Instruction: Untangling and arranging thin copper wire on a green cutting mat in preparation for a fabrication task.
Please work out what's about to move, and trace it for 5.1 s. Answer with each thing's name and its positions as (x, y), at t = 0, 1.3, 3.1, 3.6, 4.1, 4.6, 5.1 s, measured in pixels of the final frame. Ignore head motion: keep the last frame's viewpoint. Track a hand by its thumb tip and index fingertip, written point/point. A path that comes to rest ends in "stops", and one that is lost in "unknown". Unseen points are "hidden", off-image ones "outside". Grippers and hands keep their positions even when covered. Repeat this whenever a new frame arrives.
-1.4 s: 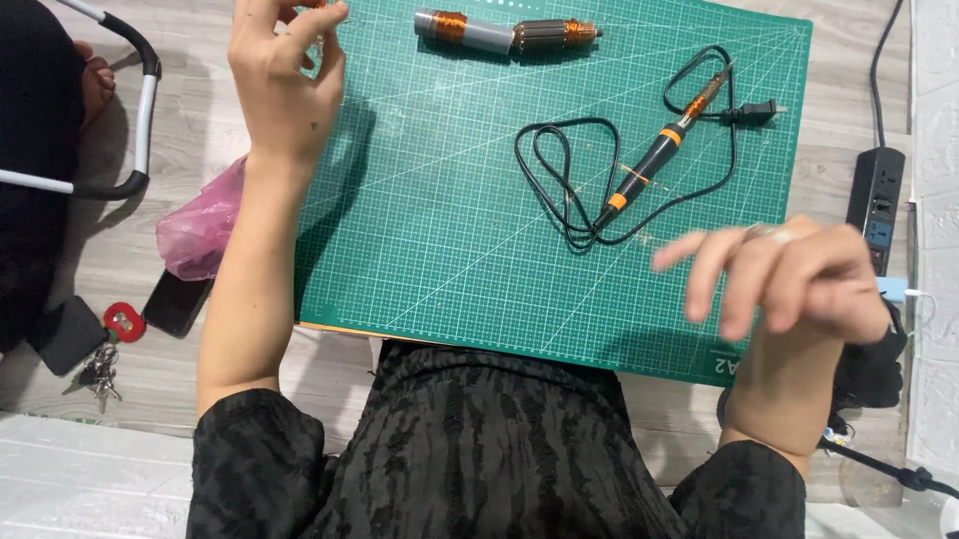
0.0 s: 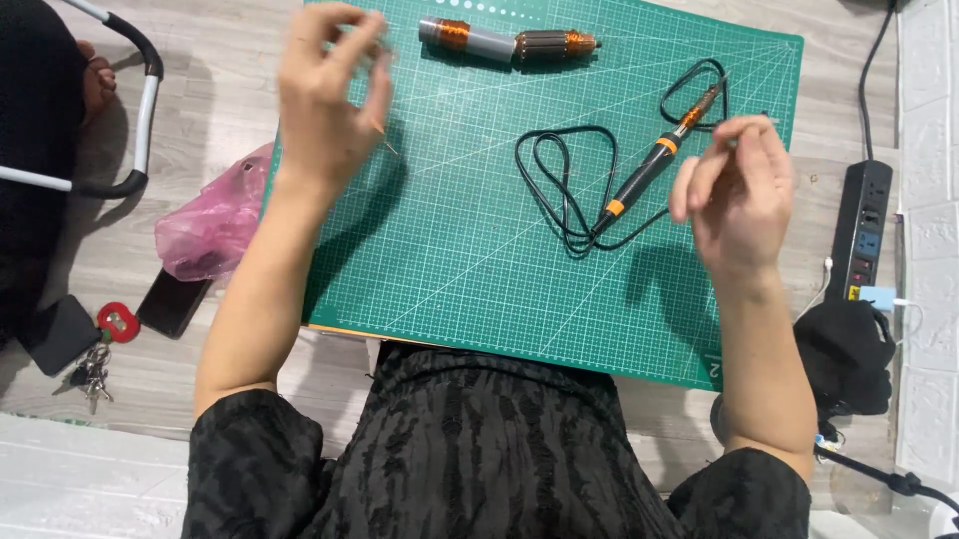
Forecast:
tangled bundle of thin copper wire: (375, 67) (557, 206) (277, 23) (314, 36) (394, 84) (491, 141) (504, 166)
left hand: (378, 55)/(388, 21) (541, 216)/(564, 191) outside (300, 2)/(280, 17) outside/(249, 29) (500, 146)/(505, 118) (500, 161)/(519, 148)
right hand: (758, 130)/(724, 135) (559, 226)/(547, 233) unknown

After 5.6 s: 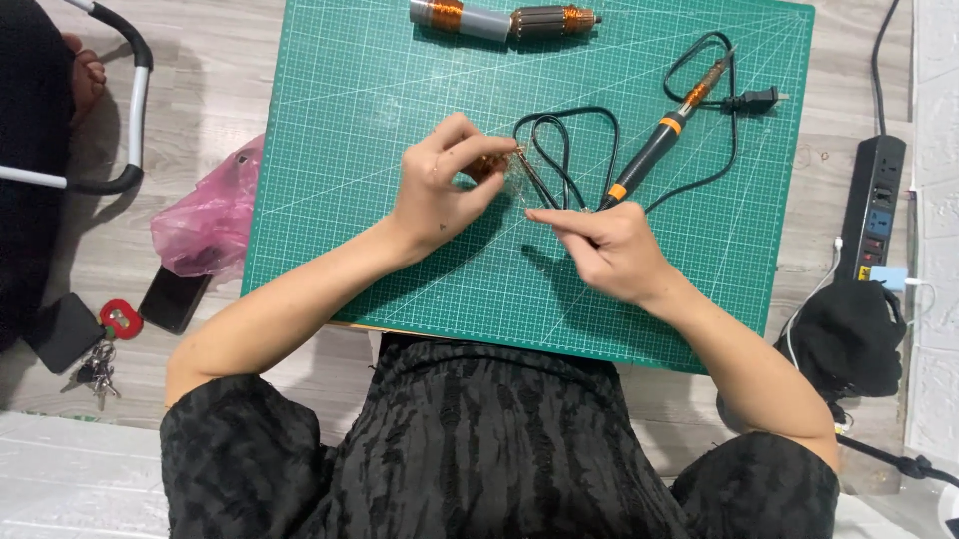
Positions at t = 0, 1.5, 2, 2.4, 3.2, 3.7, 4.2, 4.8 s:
tangled bundle of thin copper wire: (493, 162) (446, 108) (460, 119) (472, 97) (561, 189) (572, 179) (554, 204) (545, 200)
left hand: (498, 161)/(516, 145) (417, 98)/(454, 68) (455, 117)/(476, 91) (466, 105)/(457, 88) (526, 187)/(533, 176) (512, 168)/(534, 156) (529, 184)/(538, 188) (526, 198)/(535, 208)
right hand: (567, 218)/(529, 213) (680, 133)/(654, 122) (530, 260)/(521, 250) (569, 240)/(563, 244) (560, 197)/(571, 176) (568, 185)/(582, 169) (555, 205)/(565, 210) (546, 212)/(554, 203)

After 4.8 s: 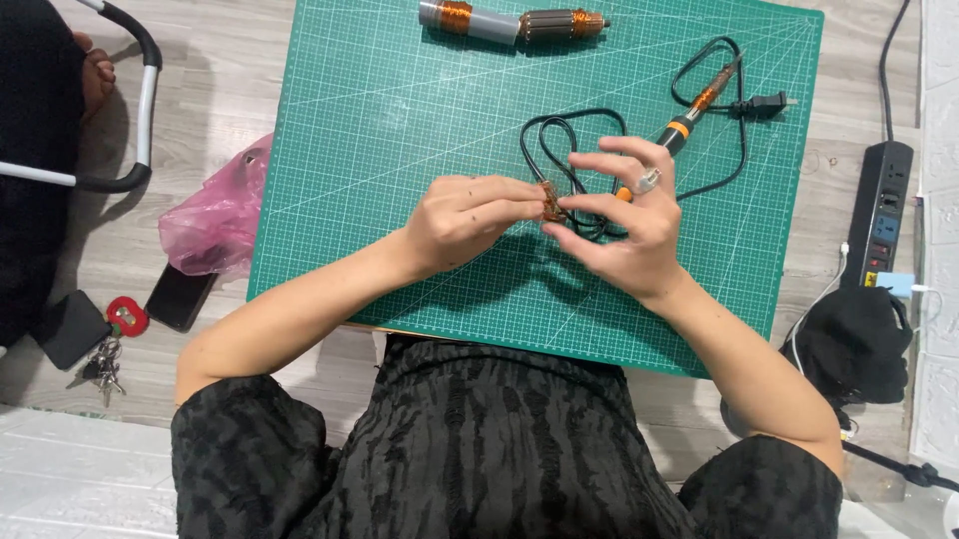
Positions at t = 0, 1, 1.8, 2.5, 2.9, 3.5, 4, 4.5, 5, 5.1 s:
tangled bundle of thin copper wire: (550, 202) (560, 190) (559, 195) (545, 202) (545, 204) (538, 199) (556, 181) (563, 174) (562, 167) (562, 163)
left hand: (530, 200)/(540, 210) (532, 198)/(536, 207) (524, 191)/(518, 191) (532, 201)/(518, 213) (534, 201)/(536, 204) (522, 179)/(520, 183) (523, 173)/(525, 168) stops
right hand: (551, 214)/(558, 205) (577, 197)/(575, 202) (571, 197)/(570, 204) (571, 216)/(556, 216) (566, 217)/(558, 219) (555, 224)/(552, 224) (575, 193)/(568, 200) (582, 184)/(568, 197) (581, 191)/(569, 195) (578, 192)/(569, 196)

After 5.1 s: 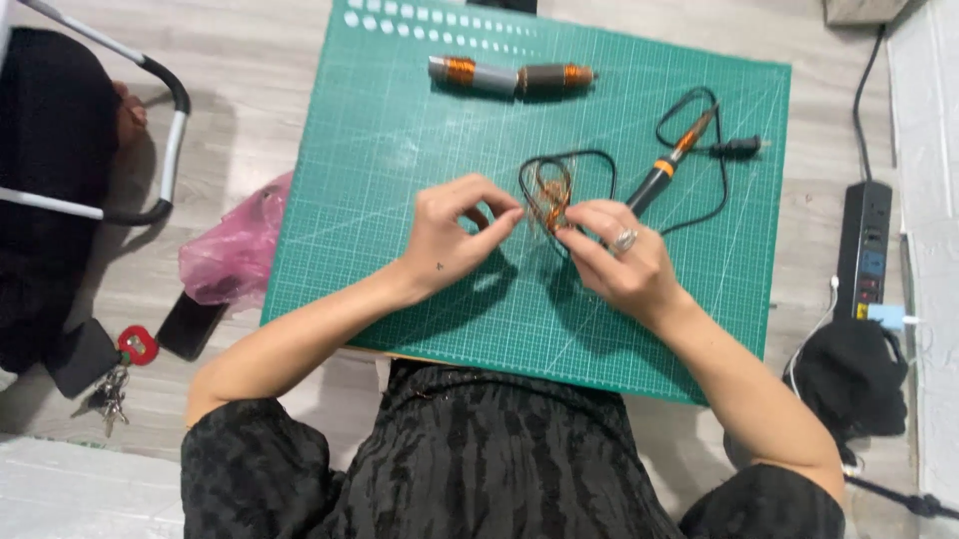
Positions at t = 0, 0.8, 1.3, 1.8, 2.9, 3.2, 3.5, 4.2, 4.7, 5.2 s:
tangled bundle of thin copper wire: (553, 204) (565, 200) (555, 208) (566, 202) (561, 218) (556, 216) (567, 209) (546, 224) (546, 229) (555, 227)
left hand: (519, 210)/(520, 208) (522, 214)/(526, 199) (527, 230)/(531, 202) (518, 227)/(521, 219) (525, 227)/(528, 226) (528, 229)/(527, 220) (521, 220)/(526, 216) (529, 226)/(533, 236) (526, 218)/(529, 230) (536, 231)/(537, 229)
right hand: (569, 229)/(561, 232) (579, 232)/(567, 230) (569, 245)/(559, 240) (581, 231)/(570, 226) (568, 240)/(559, 241) (568, 237)/(557, 242) (577, 229)/(567, 236) (569, 234)/(550, 239) (566, 240)/(551, 251) (570, 238)/(570, 238)

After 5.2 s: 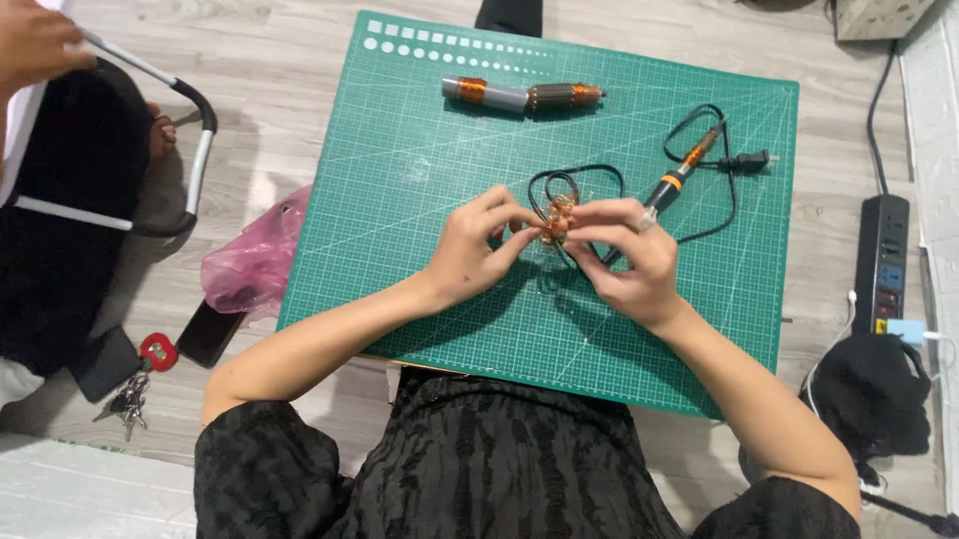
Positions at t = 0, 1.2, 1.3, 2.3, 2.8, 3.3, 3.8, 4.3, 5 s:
tangled bundle of thin copper wire: (556, 225) (555, 220) (556, 224) (550, 240) (559, 232) (559, 235) (551, 241) stops
right hand: (571, 234)/(570, 233) (573, 235)/(568, 242) (568, 239)/(569, 241) (563, 248)/(570, 233) (572, 241)/(588, 221) (571, 242)/(586, 220) (561, 255)/(575, 229) (560, 265)/(571, 239) (573, 247)/(581, 243)

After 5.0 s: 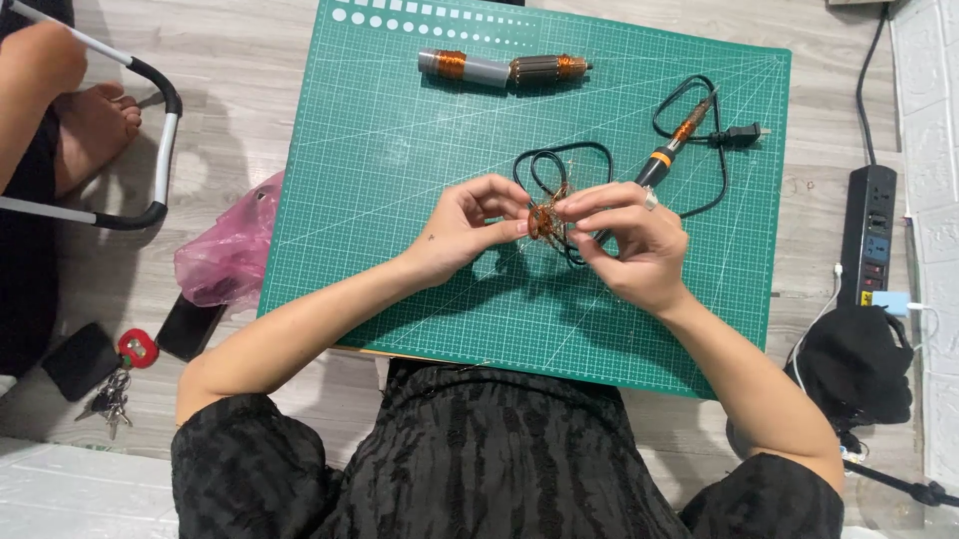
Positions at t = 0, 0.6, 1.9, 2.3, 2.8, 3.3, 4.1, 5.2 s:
tangled bundle of thin copper wire: (542, 222) (543, 226) (529, 238) (521, 239) (522, 238) (513, 242) (514, 227) (509, 229)
left hand: (530, 226)/(531, 198) (535, 237)/(535, 204) (532, 239)/(540, 225) (527, 235)/(537, 222) (526, 237)/(548, 210) (519, 241)/(539, 225) (514, 225)/(523, 217) (512, 226)/(525, 221)
right hand: (569, 229)/(578, 225) (566, 229)/(571, 235) (571, 215)/(589, 210) (577, 224)/(571, 219) (638, 198)/(631, 199) (680, 188)/(664, 200) (687, 149)/(717, 100) (699, 150)/(672, 146)

